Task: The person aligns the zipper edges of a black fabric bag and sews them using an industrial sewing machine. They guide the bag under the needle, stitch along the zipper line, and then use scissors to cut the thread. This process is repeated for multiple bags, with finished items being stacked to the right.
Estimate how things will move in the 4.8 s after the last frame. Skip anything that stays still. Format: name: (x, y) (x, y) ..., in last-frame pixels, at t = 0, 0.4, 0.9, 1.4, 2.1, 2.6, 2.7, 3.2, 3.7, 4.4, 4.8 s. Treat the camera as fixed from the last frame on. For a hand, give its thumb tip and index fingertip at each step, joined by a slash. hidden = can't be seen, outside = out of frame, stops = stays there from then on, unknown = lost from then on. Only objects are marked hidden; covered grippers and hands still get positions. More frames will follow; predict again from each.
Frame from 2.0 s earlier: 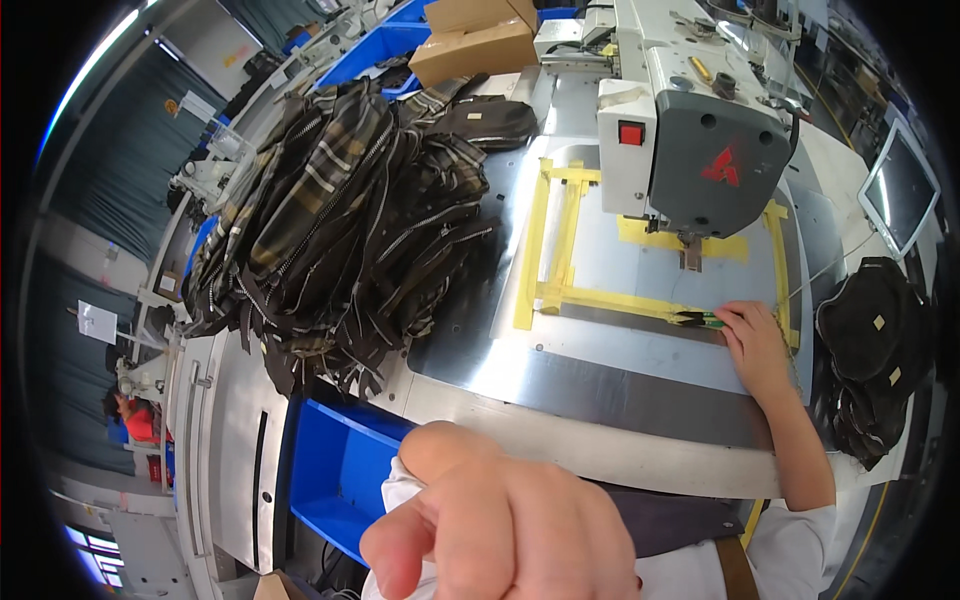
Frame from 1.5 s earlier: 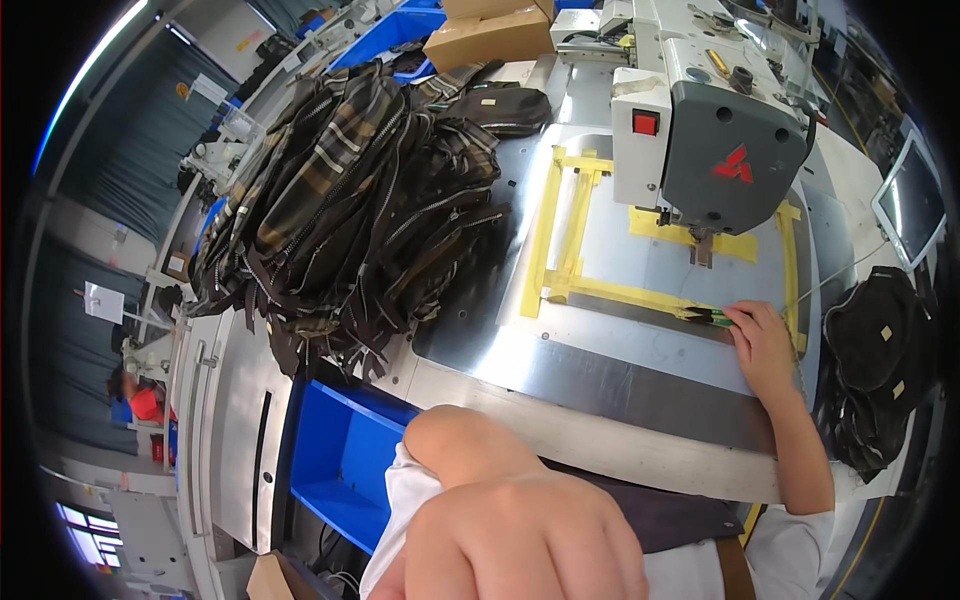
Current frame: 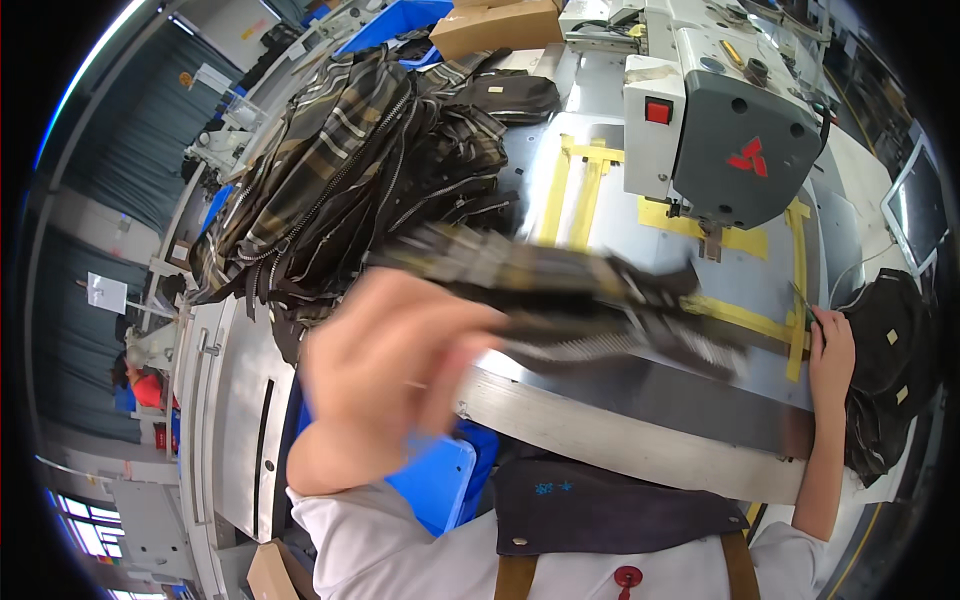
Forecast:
black zippered bag with yellow label: (562, 322) (689, 378) (705, 381) (724, 368) (705, 391) (712, 384) (709, 370) (655, 370) stops
plaid fabric bag piece: (518, 264) (586, 370) (622, 429) (495, 232) (478, 242) stops
left hand: (460, 311)/(462, 307) (686, 298)/(678, 307) (670, 373)/(679, 350) (468, 240)/(473, 222) (685, 315)/(691, 301) (695, 299)/(694, 272) (693, 285)/(682, 262) (681, 281)/(680, 270) (678, 298)/(680, 287) (689, 293)/(692, 291) (681, 292)/(686, 279)
right hand: (817, 327)/(818, 311) (758, 334)/(759, 309) (768, 363)/(775, 341) (783, 346)/(786, 319) (727, 333)/(720, 319) (709, 303)/(705, 304) (726, 281)/(716, 277) (701, 293)/(704, 284) (698, 305)/(696, 295) (700, 284)/(700, 286) (697, 287)/(701, 288)

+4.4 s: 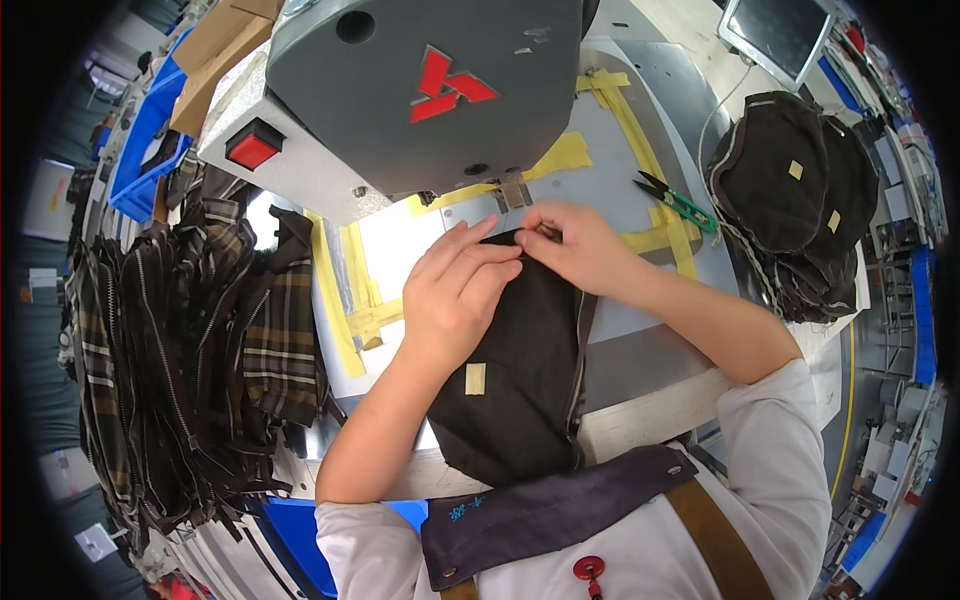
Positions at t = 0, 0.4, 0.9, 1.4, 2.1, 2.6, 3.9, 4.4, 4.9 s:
left hand: (508, 265)/(507, 266) (501, 265)/(496, 251) (502, 267)/(494, 260) (496, 266)/(493, 249) (504, 272)/(496, 262) (494, 261)/(485, 250) (501, 272)/(493, 266) (502, 268)/(496, 262) (503, 265)/(492, 257)
right hand: (520, 241)/(524, 241) (516, 250)/(524, 245) (522, 252)/(524, 249) (532, 263)/(522, 250) (523, 250)/(532, 253) (532, 243)/(529, 237) (524, 265)/(525, 258) (523, 256)/(523, 254) (518, 256)/(522, 256)

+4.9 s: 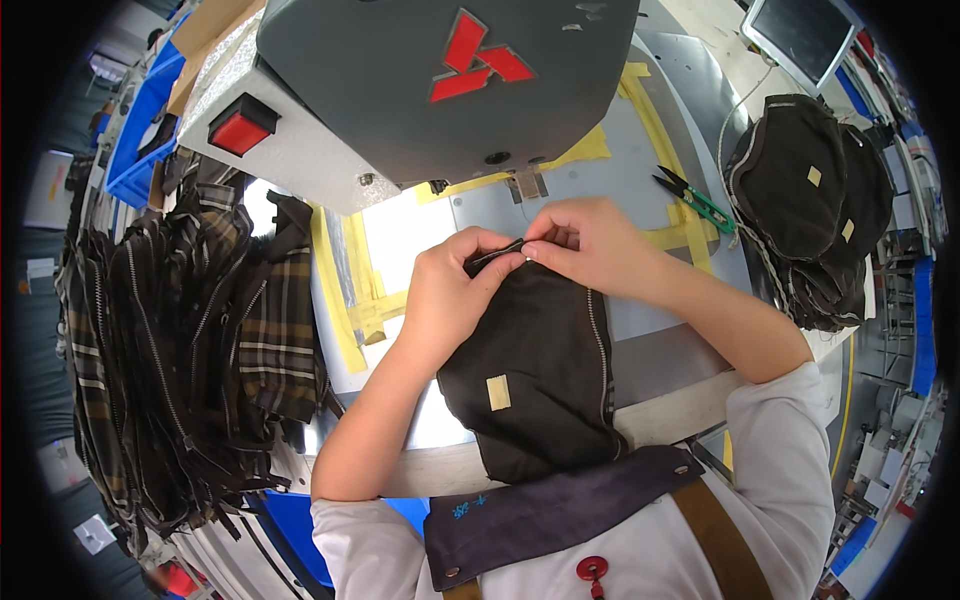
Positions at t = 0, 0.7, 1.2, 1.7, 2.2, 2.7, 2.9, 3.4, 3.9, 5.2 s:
black zippered bag with yellow label: (533, 367) (537, 361) (542, 366) (540, 363) (558, 340) (556, 317) (557, 307) (557, 313) stops
left hand: (514, 258)/(503, 248) (504, 248)/(496, 244) (518, 256)/(508, 248) (509, 250)/(502, 243) (516, 222)/(503, 218) (509, 196)/(496, 191) (503, 185)/(492, 167) (508, 186)/(497, 170) (501, 189)/(495, 175) (515, 245)/(516, 202)
right hand: (530, 249)/(534, 249) (535, 255)/(539, 250) (531, 246)/(532, 241) (534, 253)/(538, 243) (554, 211)/(558, 207) (548, 188)/(547, 182) (547, 171)/(542, 164) (552, 197)/(531, 190) (549, 204)/(528, 191) (553, 182)/(550, 173)

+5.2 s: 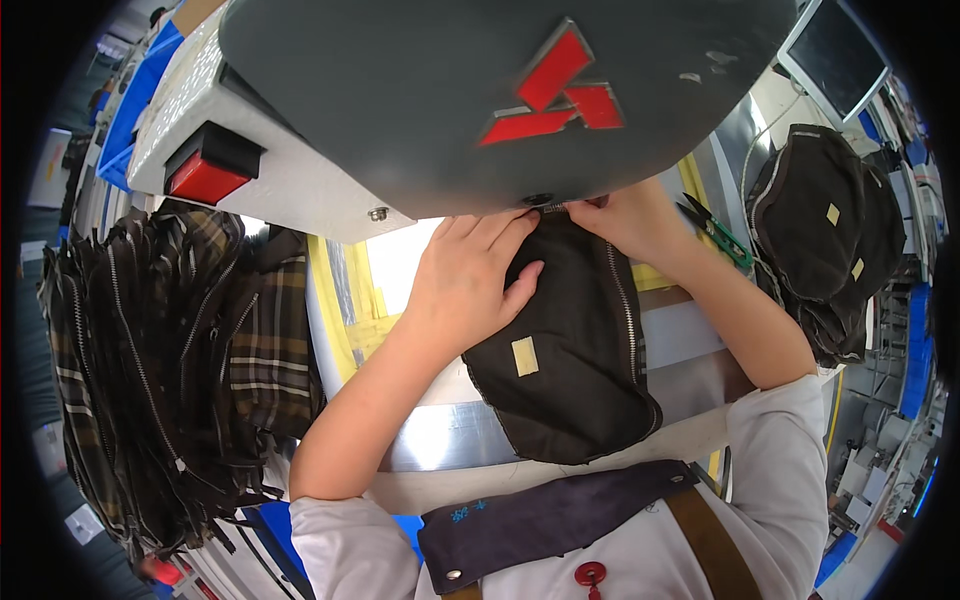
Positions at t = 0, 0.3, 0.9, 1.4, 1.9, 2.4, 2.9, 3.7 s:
left hand: (528, 266)/(532, 221) (525, 266)/(529, 221) (524, 266)/(530, 222) (526, 268)/(532, 220) (525, 267)/(532, 217) (522, 269)/(525, 215) (522, 267)/(523, 216) (519, 249)/(516, 205)
right hand: (571, 199)/(568, 189) (571, 208)/(560, 198) (570, 217)/(558, 204) (576, 223)/(564, 211) (582, 247)/(557, 210) (580, 247)/(558, 213) (579, 244)/(555, 210) (579, 229)/(556, 200)

